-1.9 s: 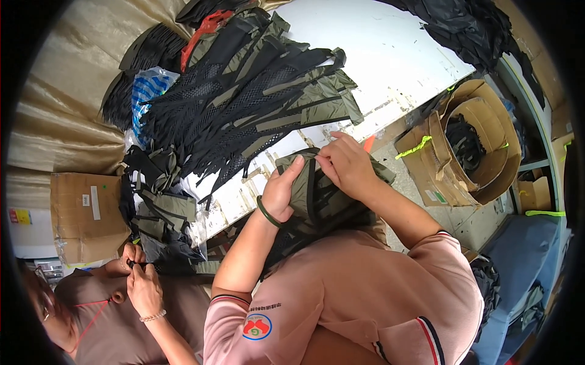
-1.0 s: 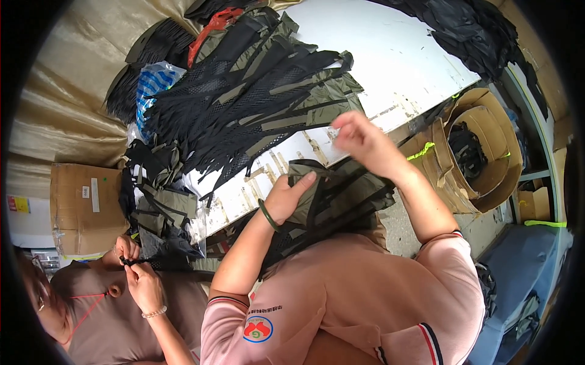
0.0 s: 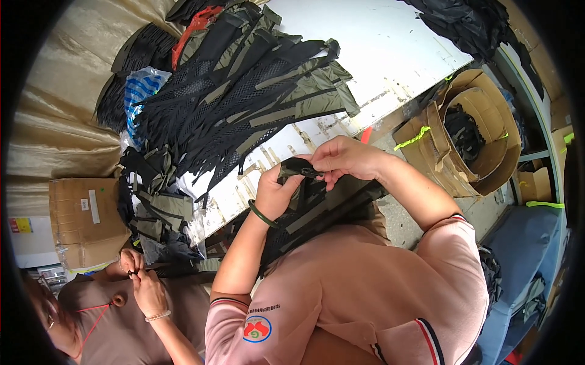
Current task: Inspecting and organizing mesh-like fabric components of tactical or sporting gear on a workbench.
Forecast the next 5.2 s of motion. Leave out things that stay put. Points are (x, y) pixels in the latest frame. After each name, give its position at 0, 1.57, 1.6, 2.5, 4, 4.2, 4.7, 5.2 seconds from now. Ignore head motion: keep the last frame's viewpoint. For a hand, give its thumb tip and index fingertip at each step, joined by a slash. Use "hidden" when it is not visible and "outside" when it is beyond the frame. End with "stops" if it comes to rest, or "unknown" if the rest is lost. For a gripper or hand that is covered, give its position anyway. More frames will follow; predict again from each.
olive and black mesh panel: (294, 203) (321, 184) (324, 187) hidden hidden hidden hidden hidden
olive and black mesh panel: (274, 123) (274, 123) (274, 123) (279, 161) (313, 172) (317, 178) (305, 176) (305, 178)
left hand: (304, 174)/(309, 164) (280, 221)/(274, 222) (280, 227)/(273, 228) (333, 123)/(329, 124) (340, 137)/(339, 132) (341, 134)/(345, 127) (325, 137)/(328, 139) (316, 135)/(325, 143)
right hand: (317, 167)/(314, 171) (378, 107)/(389, 116) (384, 112)/(395, 121) (332, 138)/(336, 109) (354, 145)/(333, 133) (360, 138)/(352, 134) (336, 125)/(336, 116) (338, 142)/(336, 140)

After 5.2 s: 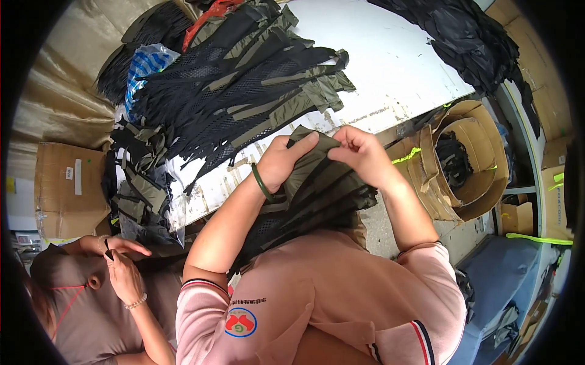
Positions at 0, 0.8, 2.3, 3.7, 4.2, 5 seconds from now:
olive and black mesh panel: (297, 178) (298, 203) hidden hidden hidden hidden
olive and black mesh panel: (263, 126) (263, 126) (262, 163) (303, 188) (294, 208) hidden
olive and black mesh panel: hidden hidden (270, 108) (270, 108) (271, 110) (271, 159)
left hand: (316, 138)/(323, 147) (273, 233)/(261, 228) (317, 161)/(312, 158) (273, 216)/(260, 211) (299, 186)/(289, 179) (319, 162)/(313, 160)
right hand: (336, 148)/(334, 146) (349, 125)/(359, 118) (320, 147)/(319, 151) (368, 154)/(370, 151) (329, 90)/(336, 88) (327, 128)/(333, 131)

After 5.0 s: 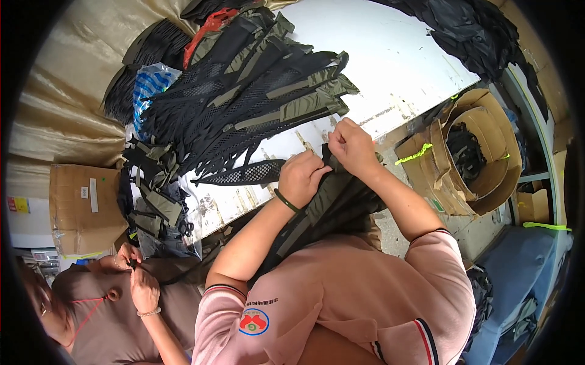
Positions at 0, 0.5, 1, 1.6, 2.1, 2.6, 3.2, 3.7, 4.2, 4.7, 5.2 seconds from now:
olive and black mesh panel: (279, 171) (292, 178) (291, 189) (305, 194) (308, 206) hidden hidden hidden hidden hidden hidden
olive and black mesh panel: (272, 117) (272, 117) (272, 117) (272, 117) (276, 115) (270, 157) (278, 169) (288, 177) (293, 187) (298, 190) (297, 198)
left hand: (327, 170)/(320, 168) (314, 159)/(317, 154) (318, 162)/(317, 152) (284, 212)/(273, 211) (304, 208)/(293, 203) (322, 148)/(313, 143) (324, 172)/(315, 169) (307, 151)/(311, 143) (321, 159)/(324, 156) (316, 154)/(323, 157) (326, 184)/(331, 169)
right hand: (333, 134)/(338, 137) (333, 160)/(323, 157) (334, 149)/(335, 147) (375, 154)/(381, 153) (324, 99)/(332, 92) (334, 146)/(334, 135) (333, 148)/(334, 151) (330, 166)/(321, 163) (336, 145)/(340, 143) (344, 138)/(345, 139) (330, 163)/(330, 162)

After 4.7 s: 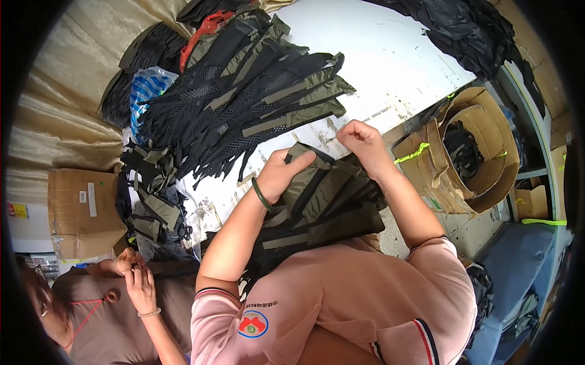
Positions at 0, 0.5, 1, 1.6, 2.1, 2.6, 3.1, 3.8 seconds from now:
olive and black mesh panel: (294, 192) (294, 200) (295, 196) (311, 212) hidden hidden hidden hidden
olive and black mesh panel: (277, 121) (277, 121) (277, 121) (277, 121) (269, 110) (294, 181) (294, 188) (288, 188)
left hand: (312, 155)/(319, 158) (322, 185)/(327, 170) (325, 170)/(326, 166) (303, 250)/(290, 243) (283, 188)/(274, 173) (321, 157)/(317, 157) (318, 169)/(309, 171) (300, 160)/(304, 153)
right hand: (339, 139)/(341, 140) (326, 164)/(326, 163) (323, 158)/(326, 155) (350, 122)/(361, 122) (322, 92)/(323, 85) (334, 149)/(327, 134) (319, 147)/(321, 145) (324, 168)/(317, 170)

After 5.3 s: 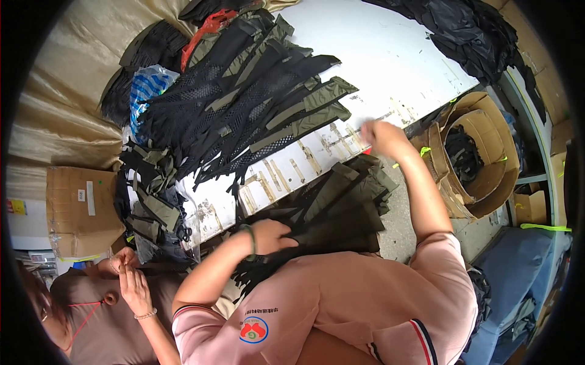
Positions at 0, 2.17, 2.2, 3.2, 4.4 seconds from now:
olive and black mesh panel: (279, 135) (293, 191) (293, 191) (310, 185) (310, 204)
olive and black mesh panel: (288, 113) (288, 113) (288, 113) (288, 113) (291, 187)
left hand: (296, 246)/(284, 240) (309, 164)/(314, 158) (308, 162)/(313, 156) (299, 208)/(303, 195) (319, 157)/(311, 157)
right hand: (366, 139)/(371, 133) (333, 174)/(323, 170) (334, 176)/(323, 171) (389, 134)/(392, 139) (327, 146)/(327, 143)

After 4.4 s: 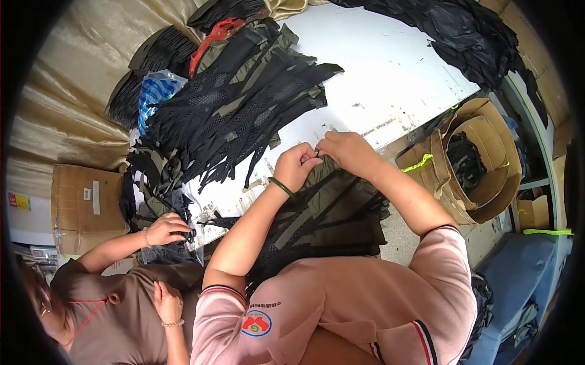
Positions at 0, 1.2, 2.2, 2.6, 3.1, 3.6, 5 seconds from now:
olive and black mesh panel: (292, 192) (296, 199) (287, 202) (294, 197) (295, 192) (300, 198) (295, 219)
left hand: (319, 162)/(312, 163) (316, 161)/(319, 161) (313, 168)/(320, 160) (316, 162)/(319, 161) (306, 154)/(312, 154) (320, 170)/(324, 164) (243, 106)/(240, 102)
right hand: (327, 151)/(327, 149) (333, 159)/(330, 162) (322, 180)/(322, 180) (337, 164)/(340, 161) (376, 128)/(371, 135) (340, 148)/(338, 149) (294, 191)/(294, 184)

